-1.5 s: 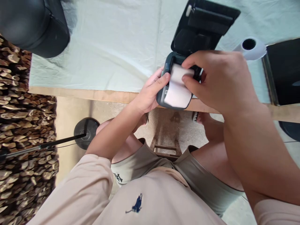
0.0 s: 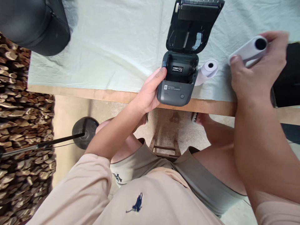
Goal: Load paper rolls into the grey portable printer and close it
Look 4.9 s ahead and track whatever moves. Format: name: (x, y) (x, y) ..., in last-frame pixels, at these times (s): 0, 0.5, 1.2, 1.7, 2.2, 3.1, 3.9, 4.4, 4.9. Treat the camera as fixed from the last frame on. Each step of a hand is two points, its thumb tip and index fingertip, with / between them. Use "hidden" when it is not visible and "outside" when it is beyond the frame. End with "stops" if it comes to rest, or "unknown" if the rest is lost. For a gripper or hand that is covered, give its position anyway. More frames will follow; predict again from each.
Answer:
white paper roll with wide core: (248, 52) (203, 56) (179, 77) (178, 94) (165, 100) (181, 73) (231, 55) (260, 44) (238, 56)
left hand: (164, 68)/(178, 69) (167, 69)/(177, 70) (170, 78)/(172, 64) (170, 87)/(172, 64) (152, 73)/(170, 74) (163, 67)/(177, 71) (166, 70)/(178, 72) (166, 68)/(180, 70) (166, 67)/(180, 70)
right hand: (225, 64)/(256, 40) (213, 64)/(209, 42) (200, 75)/(205, 62) (221, 58)/(227, 21) (169, 87)/(185, 50) (199, 59)/(212, 37) unknown

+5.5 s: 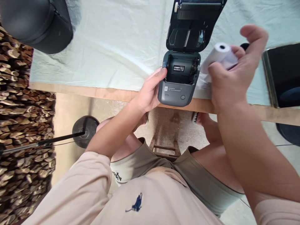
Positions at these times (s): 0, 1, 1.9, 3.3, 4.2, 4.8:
grey portable printer: (179, 76) (179, 76) (179, 85) (180, 81) (176, 83) (183, 77)
white paper roll with narrow core: (217, 58) (239, 37) (182, 74) (192, 66) (184, 76) (190, 70)
left hand: (167, 66)/(181, 69) (167, 67)/(183, 68) (173, 75)/(179, 73) (173, 71)/(179, 70) (174, 65)/(179, 71) (177, 64)/(178, 70)
right hand: (211, 70)/(234, 33) (234, 55)/(255, 9) (183, 87)/(188, 75) (194, 74)/(192, 64) (184, 81)/(178, 69) (194, 78)/(191, 74)

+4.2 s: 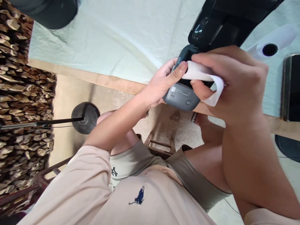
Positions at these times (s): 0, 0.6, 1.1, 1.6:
grey portable printer: (185, 80) (193, 74) (194, 75) (196, 77)
left hand: (187, 59)/(190, 67) (190, 58)/(189, 65) (195, 78)/(188, 65) (192, 89)/(188, 68)
right hand: (195, 79)/(192, 63) (206, 77)/(204, 72) (202, 94)/(202, 79) (241, 64)/(269, 21)

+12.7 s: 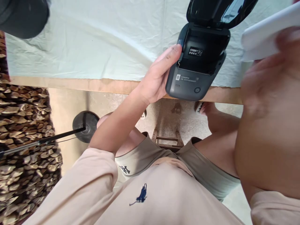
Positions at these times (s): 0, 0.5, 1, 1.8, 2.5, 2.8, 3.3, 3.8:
grey portable printer: (196, 61) (193, 64) (192, 62) (198, 62) (197, 60) (197, 60) (194, 53) (197, 60)
white paper roll with narrow core: hidden (224, 40) (205, 55) (200, 65) (188, 87) (191, 83) (189, 73) (201, 56)
left hand: (180, 44)/(194, 53) (183, 47)/(200, 45) (184, 48)/(199, 51) (190, 78)/(192, 35) (178, 55)/(193, 30) (176, 42)/(201, 35) (165, 40)/(190, 40) (183, 47)/(204, 51)

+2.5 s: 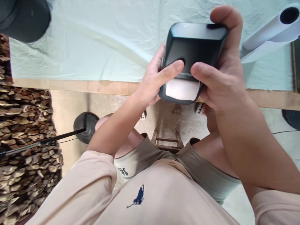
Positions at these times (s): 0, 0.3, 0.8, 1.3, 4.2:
grey portable printer: (191, 61) (191, 62) (188, 55) (192, 61) (187, 62)
white paper roll with narrow core: (183, 89) (186, 84) (183, 75) (195, 57) hidden
white paper roll with wide core: (271, 32) (271, 32) (271, 32) hidden (207, 49)
left hand: (173, 57)/(187, 32) (170, 44)/(195, 38) (161, 42)/(185, 42) (177, 49)/(198, 53) (178, 50)/(197, 48)
right hand: (196, 73)/(217, 18) (200, 67)/(220, 15) (196, 70)/outside unknown

